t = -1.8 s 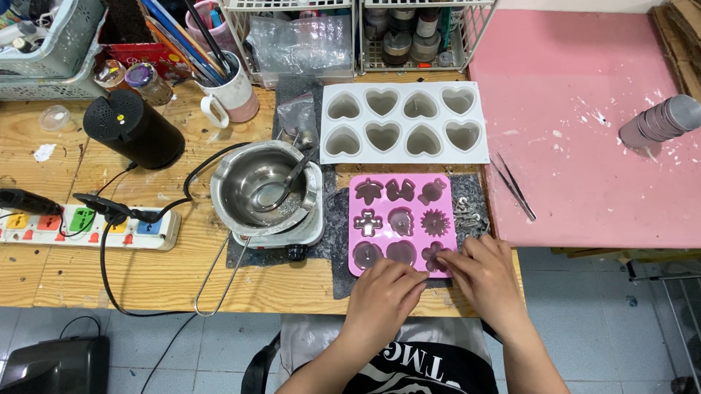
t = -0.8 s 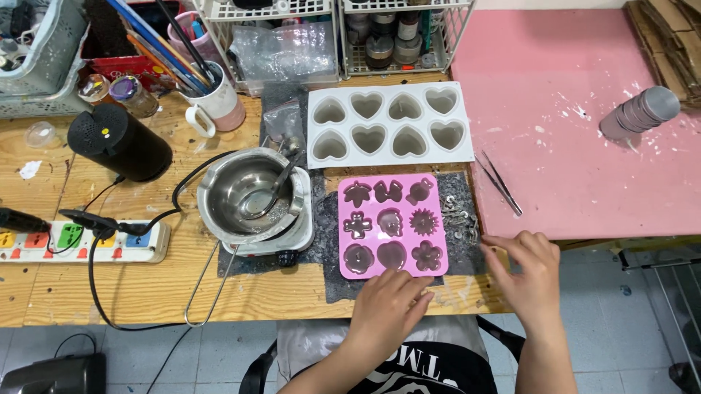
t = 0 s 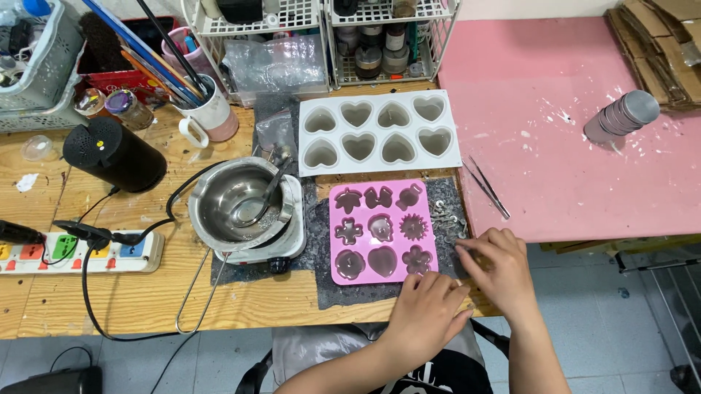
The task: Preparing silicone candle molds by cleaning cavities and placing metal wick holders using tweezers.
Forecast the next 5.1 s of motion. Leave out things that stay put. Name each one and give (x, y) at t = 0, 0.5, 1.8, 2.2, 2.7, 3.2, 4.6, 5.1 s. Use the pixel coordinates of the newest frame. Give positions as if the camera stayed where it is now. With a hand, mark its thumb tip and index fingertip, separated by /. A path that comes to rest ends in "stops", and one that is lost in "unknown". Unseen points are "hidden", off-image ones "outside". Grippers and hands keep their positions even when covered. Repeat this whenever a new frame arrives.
small candle wick with metal base: hidden hidden (399, 313) (400, 316) (396, 309) (386, 283) (342, 227) (344, 227)
left hand: (470, 315)/(464, 290) (484, 321)/(477, 295) (395, 317)/(397, 301) (392, 322)/(394, 307) (388, 317)/(389, 300) (372, 302)/(371, 278) (337, 278)/(328, 253) (339, 278)/(330, 252)
right hand: (461, 254)/(461, 242) (466, 234)/(468, 229) (405, 320)/(403, 307) (401, 326)/(405, 314) (399, 316)/(403, 306) (399, 293)/(394, 280) (345, 236)/(342, 229) (351, 235)/(349, 227)

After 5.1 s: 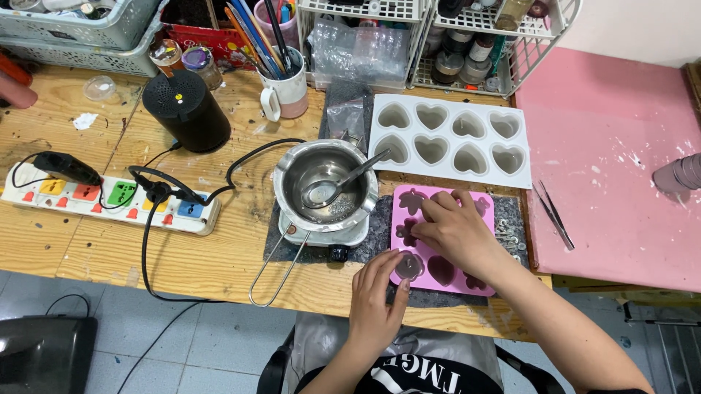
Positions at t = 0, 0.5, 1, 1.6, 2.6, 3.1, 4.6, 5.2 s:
left hand: (406, 283)/(398, 255) (406, 283)/(399, 254) (408, 283)/(399, 254) (408, 283)/(404, 256) (485, 295)/(484, 279) (477, 275)/(482, 260) (540, 279)/(524, 240) (548, 261)/(548, 239)
right hand: (420, 241)/(419, 233) (422, 241)/(420, 233) (444, 234)/(438, 219) (561, 268)/(567, 249) (524, 285)/(533, 268) (525, 274)/(530, 270) (535, 229)/(536, 221) (533, 253)/(531, 244)

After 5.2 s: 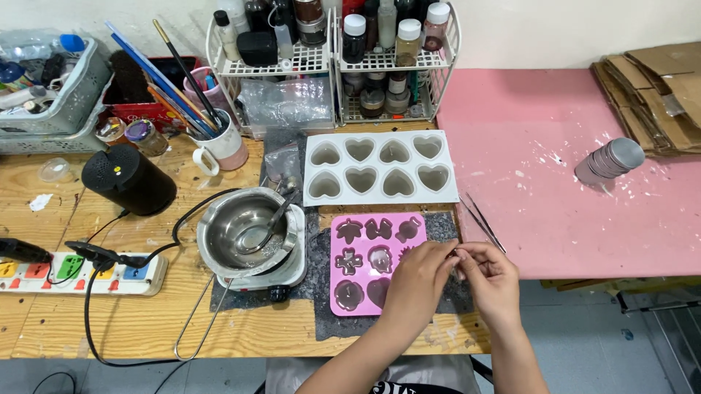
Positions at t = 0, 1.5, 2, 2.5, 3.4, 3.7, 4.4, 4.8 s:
small candle wick with metal base: (455, 253) (444, 264) (433, 260) (424, 253) (440, 246) (455, 149) (431, 137) (430, 140)
left hand: (454, 262)/(453, 241) (435, 276)/(445, 255) (422, 267)/(435, 246) (412, 258)/(421, 235) (415, 264)/(417, 234) (388, 224)/(377, 198) (381, 217)/(369, 194) (383, 217)/(369, 195)
right hand: (460, 256)/(458, 247) (450, 272)/(452, 262) (445, 268)/(442, 263) (433, 259)/(433, 250) (449, 251)/(450, 241) (468, 149)/(471, 143) (436, 139)/(437, 135) (434, 140)/(435, 137)

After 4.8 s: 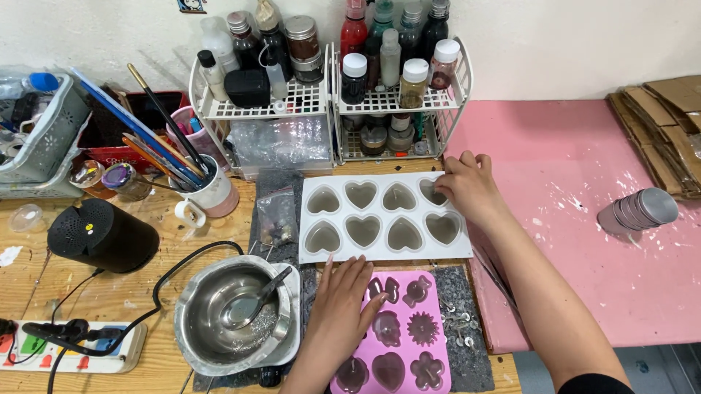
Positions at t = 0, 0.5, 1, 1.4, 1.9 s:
left hand: (383, 295)/(367, 265) (383, 296)/(367, 265) (384, 296)/(367, 265) (383, 298)/(367, 266) (385, 308)/(376, 276)
right hand: (439, 191)/(440, 187) (438, 192)/(438, 187) (438, 192)/(438, 187) (446, 189)/(448, 184) (467, 291)/(469, 282)

